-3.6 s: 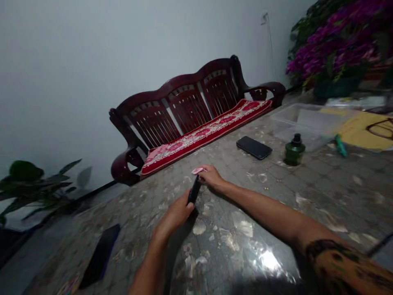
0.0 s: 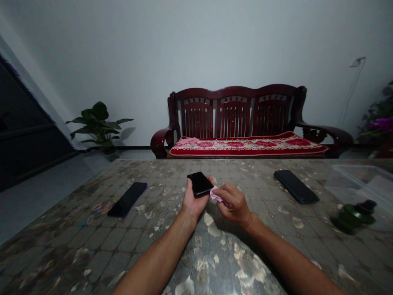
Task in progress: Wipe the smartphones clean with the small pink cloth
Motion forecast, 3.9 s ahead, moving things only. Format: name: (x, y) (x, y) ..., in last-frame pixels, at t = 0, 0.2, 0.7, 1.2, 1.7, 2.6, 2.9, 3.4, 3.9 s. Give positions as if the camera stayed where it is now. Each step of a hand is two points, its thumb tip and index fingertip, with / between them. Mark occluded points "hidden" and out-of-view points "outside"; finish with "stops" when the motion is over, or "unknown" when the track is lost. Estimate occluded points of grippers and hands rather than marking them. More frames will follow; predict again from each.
black smartphone: (200, 183) (198, 180) (218, 187) (219, 187) (219, 187) (221, 203) (223, 200) (250, 176) (288, 173)
small pink cloth: (216, 194) (232, 182) (240, 178) (237, 177) (230, 204) stops
left hand: (190, 179)/(202, 172) (197, 175)/(205, 175) (221, 198)/(217, 175) (217, 197)/(215, 174) (212, 194)/(211, 173) (211, 199)/(227, 198) (214, 193)/(228, 191) (207, 188)/(210, 174) (197, 189)/(201, 182)
right hand: (221, 199)/(211, 194) (231, 183)/(225, 180) (237, 178)/(233, 175) (237, 178)/(229, 177) (230, 180)/(225, 172) (228, 193)/(218, 213) (230, 205)/(221, 210) (251, 188)/(258, 174) (287, 183)/(305, 173)

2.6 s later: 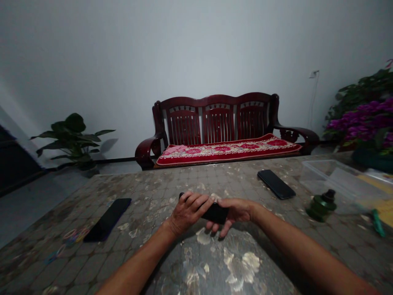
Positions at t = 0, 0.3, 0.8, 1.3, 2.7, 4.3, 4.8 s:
black smartphone: (208, 210) (209, 206) (235, 179) (267, 173) (269, 174) (213, 189) (214, 189)
left hand: (198, 207)/(213, 203) (201, 201)/(214, 196) (193, 197)/(195, 182) (185, 199)/(188, 191) (191, 202)/(194, 199) (216, 194)/(214, 186) (217, 196)/(215, 184)
right hand: (213, 199)/(206, 220) (216, 210)/(208, 217) (236, 191)/(242, 176) (267, 182)/(281, 171) (268, 183)/(280, 171) unknown

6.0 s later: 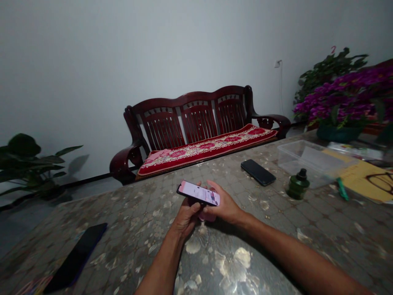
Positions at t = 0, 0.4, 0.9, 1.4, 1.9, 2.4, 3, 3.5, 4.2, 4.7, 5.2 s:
black smartphone: (199, 194) (200, 210) (202, 200) (211, 202) (218, 182) (254, 165) (255, 167) (255, 168) (258, 170) stops
small pink cloth: (207, 218) (207, 218) (207, 218) (207, 218) (207, 218) (207, 218) (207, 218) (207, 218) (202, 212) (197, 214) (196, 214)
blue-edged smartphone: (78, 256) (78, 256) (78, 256) (78, 256) (78, 256) (78, 256) (78, 256) (78, 256) (78, 256) (72, 249) hidden
left hand: (200, 204)/(198, 185) (193, 199)/(212, 212) (207, 213)/(206, 195) (205, 212)/(209, 188) (196, 202)/(199, 180) (182, 209)/(183, 194) (181, 212)/(184, 200) (182, 213)/(185, 203) (168, 209)/(170, 196) (105, 234)/(84, 229) unknown
right hand: (204, 212)/(206, 181) (212, 209)/(201, 190) (221, 189)/(215, 166) (216, 213)/(206, 183) (228, 190)/(225, 171) (255, 172)/(264, 160) (255, 174)/(266, 162) (254, 174)/(266, 164) (204, 212)/(205, 190) (199, 217)/(196, 202) (200, 215)/(197, 204)

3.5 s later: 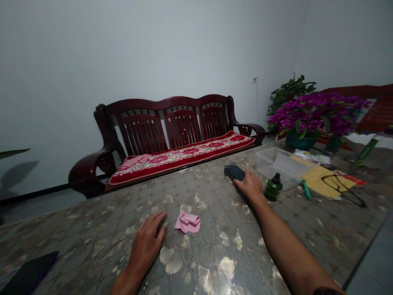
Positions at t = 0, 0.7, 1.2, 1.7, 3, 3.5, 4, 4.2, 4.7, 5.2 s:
small pink cloth: (188, 222) (181, 228) (173, 232) (173, 233) (188, 223) (195, 213) (184, 209) (174, 217) (165, 235) (161, 235)
blue-edged smartphone: (31, 274) (31, 274) (18, 284) hidden (161, 234) (182, 237) (178, 240) (177, 240) stops
left hand: (161, 226)/(166, 214) (144, 223)/(147, 208) (52, 269)/(17, 267) unknown
right hand: (236, 180)/(246, 169) (187, 222)/(188, 199) (181, 229)/(178, 212) (183, 226)/(179, 214) (192, 213)/(187, 201) (196, 212)/(191, 205) (194, 204)/(188, 202) (189, 210)/(182, 209) (185, 220)/(180, 224) (183, 219)/(178, 225)

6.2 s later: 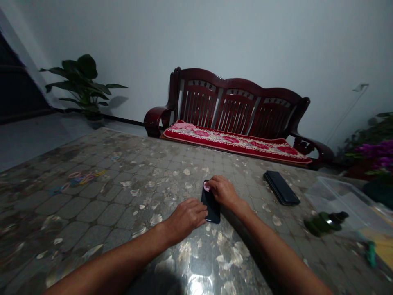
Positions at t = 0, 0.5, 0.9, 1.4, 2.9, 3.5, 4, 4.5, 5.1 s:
small pink cloth: (207, 186) (210, 186) (210, 190) (211, 200) (205, 186) (210, 201) (212, 201) (216, 201) (214, 205)
blue-edged smartphone: (211, 202) (211, 201) (211, 201) (211, 201) (210, 201) (210, 194) stops
left hand: (208, 221)/(206, 218) (207, 219)/(206, 218) (207, 219)/(206, 217) (207, 219)/(207, 216) (206, 216)/(204, 216) (206, 212)/(203, 213) (206, 212)/(203, 212) (198, 208)/(203, 209) (200, 185)/(221, 186)
right hand: (211, 187)/(205, 188) (213, 187)/(207, 188) (215, 191)/(208, 192) (216, 200)/(210, 200) (210, 188)/(204, 189) (217, 200)/(210, 201) (218, 202)/(211, 202) (221, 204)/(214, 204) (219, 209)/(214, 208)

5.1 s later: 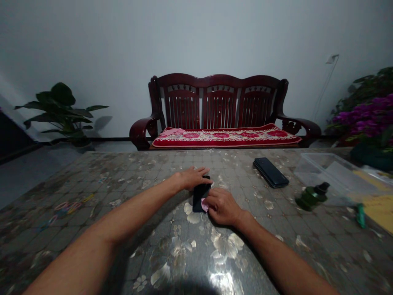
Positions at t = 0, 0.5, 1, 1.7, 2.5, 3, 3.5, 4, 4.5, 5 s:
small pink cloth: (205, 204) (203, 201) (203, 202) (208, 188) (202, 191) (207, 181) (198, 188) (203, 190) (209, 185) (214, 185)
blue-edged smartphone: (201, 193) (195, 194) (192, 195) (193, 192) stops
left hand: (191, 187)/(212, 184) (179, 194)/(193, 180) (177, 202)/(183, 188) (184, 203)/(184, 190) (186, 207)/(186, 196) (184, 200)/(187, 195) (185, 198)/(187, 195) (185, 203)/(186, 196) (184, 205)/(187, 191) (183, 207)/(184, 188)
right hand: (211, 206)/(206, 207) (209, 202)/(203, 202) (208, 202)/(202, 202) (213, 191)/(207, 191) (206, 191)/(201, 191) (211, 183)/(205, 180) (202, 191)/(196, 186) (208, 192)/(201, 189) (214, 188)/(208, 186) (214, 186)/(211, 188)

